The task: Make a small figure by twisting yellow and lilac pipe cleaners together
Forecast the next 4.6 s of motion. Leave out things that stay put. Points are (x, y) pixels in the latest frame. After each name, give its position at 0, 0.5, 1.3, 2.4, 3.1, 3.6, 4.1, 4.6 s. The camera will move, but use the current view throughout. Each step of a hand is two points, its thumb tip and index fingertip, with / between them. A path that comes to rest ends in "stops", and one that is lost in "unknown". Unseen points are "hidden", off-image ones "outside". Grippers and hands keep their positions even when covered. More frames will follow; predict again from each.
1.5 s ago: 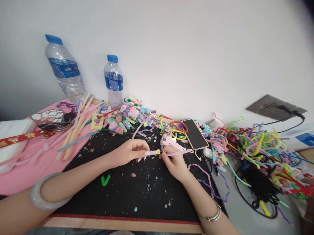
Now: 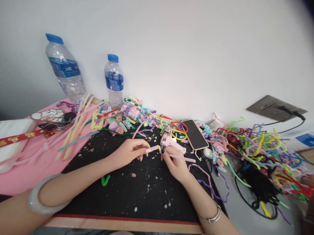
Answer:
lilac and yellow pipe cleaner figure: (155, 149) (153, 151) (152, 153) (149, 143) stops
pink hot glue gun: (171, 142) (171, 142) (171, 142) (178, 137) (177, 145) stops
left hand: (149, 150)/(150, 152) (149, 154)/(154, 146) (150, 155)/(154, 148) (149, 143)/(148, 140) stops
right hand: (165, 152)/(164, 162) (163, 153)/(163, 163) (161, 154)/(159, 164) (176, 143)/(175, 139) (170, 149)/(167, 142) (170, 150)/(166, 143) (169, 150)/(166, 144) (171, 149)/(168, 145)

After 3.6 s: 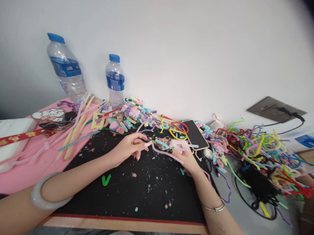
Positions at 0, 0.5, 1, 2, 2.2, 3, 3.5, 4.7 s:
lilac and yellow pipe cleaner figure: (149, 144) (148, 144) (149, 144) (151, 152) (151, 152) (151, 152) (152, 159) (153, 161)
pink hot glue gun: (177, 146) (176, 146) (177, 145) (169, 144) (168, 145) (168, 143) stops
left hand: (149, 143)/(147, 141) (149, 143)/(147, 141) (148, 143)/(147, 140) (150, 152)/(150, 149) (150, 152)/(150, 150) (152, 152)/(151, 150) (152, 160)/(150, 158) (151, 162)/(154, 161)
right hand: (170, 150)/(167, 143) (170, 150)/(166, 144) (172, 150)/(168, 145) (172, 151)/(173, 141) (167, 154)/(170, 142) (157, 162)/(155, 163) (161, 159)/(159, 162) (162, 154)/(162, 158)

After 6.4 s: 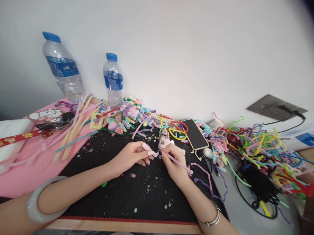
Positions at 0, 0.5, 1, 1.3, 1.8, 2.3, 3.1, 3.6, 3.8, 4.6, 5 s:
lilac and yellow pipe cleaner figure: (151, 152) (150, 153) (150, 153) (150, 153) (150, 155) (150, 156) (149, 155) (149, 155) (148, 155) (146, 145) (143, 141)
left hand: (153, 152)/(151, 154) (152, 152)/(150, 153) (152, 152)/(151, 153) (151, 152)/(150, 153) (152, 154)/(151, 156) (152, 156)/(151, 157) (151, 156)/(150, 157) (149, 155)/(149, 157) (149, 155)/(149, 157) (147, 146)/(147, 147) (147, 143)/(146, 144)
right hand: (162, 152)/(162, 157) (160, 153)/(159, 156) (160, 152)/(161, 157) (159, 156)/(157, 156) (160, 157)/(157, 161) (159, 160)/(154, 164) (159, 160)/(158, 166) (157, 158)/(154, 159) (158, 159)/(154, 160) (178, 138)/(175, 131) (181, 132)/(176, 127)

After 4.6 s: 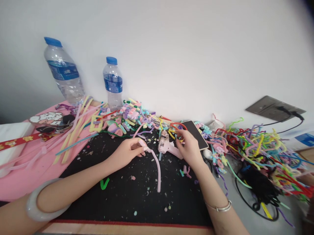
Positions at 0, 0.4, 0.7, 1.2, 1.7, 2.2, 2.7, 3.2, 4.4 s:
lilac and yellow pipe cleaner figure: (145, 147) (143, 143) (140, 138) (140, 137) (140, 138) (137, 134) (136, 133) (140, 138) (139, 138)
scissors with red and yellow handles: (174, 129) (173, 128) (179, 126) (181, 128) (185, 120) (176, 138) (169, 148) (166, 150) (165, 153)
left hand: (147, 148)/(146, 149) (146, 145)/(145, 146) (143, 139)/(142, 142) (143, 138)/(142, 141) (143, 138)/(142, 141) (140, 135)/(140, 138) (139, 134)/(140, 137) (143, 140)/(143, 142) (144, 140)/(143, 143)
right hand: (178, 140)/(174, 133) (180, 133)/(176, 128) (184, 134)/(187, 133) (185, 134)/(189, 131) (194, 123)/(192, 120) (178, 145)/(181, 138) (169, 155)/(173, 148) (167, 157)/(171, 150) (167, 160)/(172, 158)

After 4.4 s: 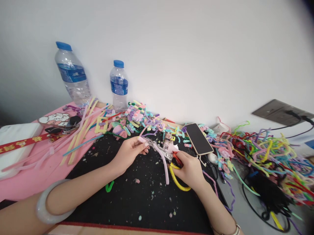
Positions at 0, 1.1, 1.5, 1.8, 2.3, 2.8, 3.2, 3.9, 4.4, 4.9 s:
lilac and yellow pipe cleaner figure: (144, 141) (139, 136) (139, 136) (139, 136) (141, 137) (143, 138) (148, 143) (156, 151) (157, 149) (154, 144)
scissors with red and yellow handles: (171, 157) (169, 151) (168, 151) (168, 152) (169, 152) (179, 131) stops
left hand: (149, 143)/(148, 146) (145, 138)/(145, 140) (145, 138)/(145, 140) (145, 138)/(145, 140) (145, 138)/(146, 140) (146, 138)/(145, 137) (150, 141)/(149, 144) (157, 151)/(156, 153) (157, 148)/(155, 152) (154, 145)/(153, 147)
right hand: (172, 164)/(177, 162) (169, 156)/(173, 152) (168, 157)/(173, 152) (167, 157)/(174, 154) (169, 156)/(176, 157) (183, 135)/(184, 130) (175, 136)/(174, 136) (166, 151)/(164, 158) (174, 150)/(173, 158) (169, 155)/(168, 163)

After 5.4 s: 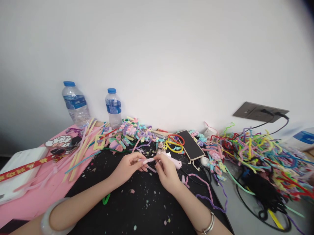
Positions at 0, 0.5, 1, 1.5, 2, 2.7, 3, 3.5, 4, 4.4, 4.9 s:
lilac and yellow pipe cleaner figure: (149, 161) (149, 161) (149, 162) (150, 163) (149, 157) (150, 163) (151, 159) (148, 164) (154, 157) (150, 161) (145, 152)
left hand: (146, 161)/(147, 162) (146, 161)/(147, 163) (146, 162)/(147, 166) (146, 163)/(147, 167) (145, 158)/(146, 160) (148, 164)/(148, 165) (142, 153)/(146, 158) (149, 166)/(147, 170) (142, 154)/(140, 162) (146, 161)/(144, 169) (141, 153)/(139, 161)
right hand: (158, 163)/(154, 162) (156, 163)/(153, 161) (154, 163)/(154, 163) (154, 163)/(155, 164) (159, 158)/(154, 156) (157, 160)/(158, 167) (161, 158)/(161, 165) (158, 161)/(158, 168) (163, 156)/(164, 164) (159, 159)/(160, 167) (165, 155)/(164, 162)

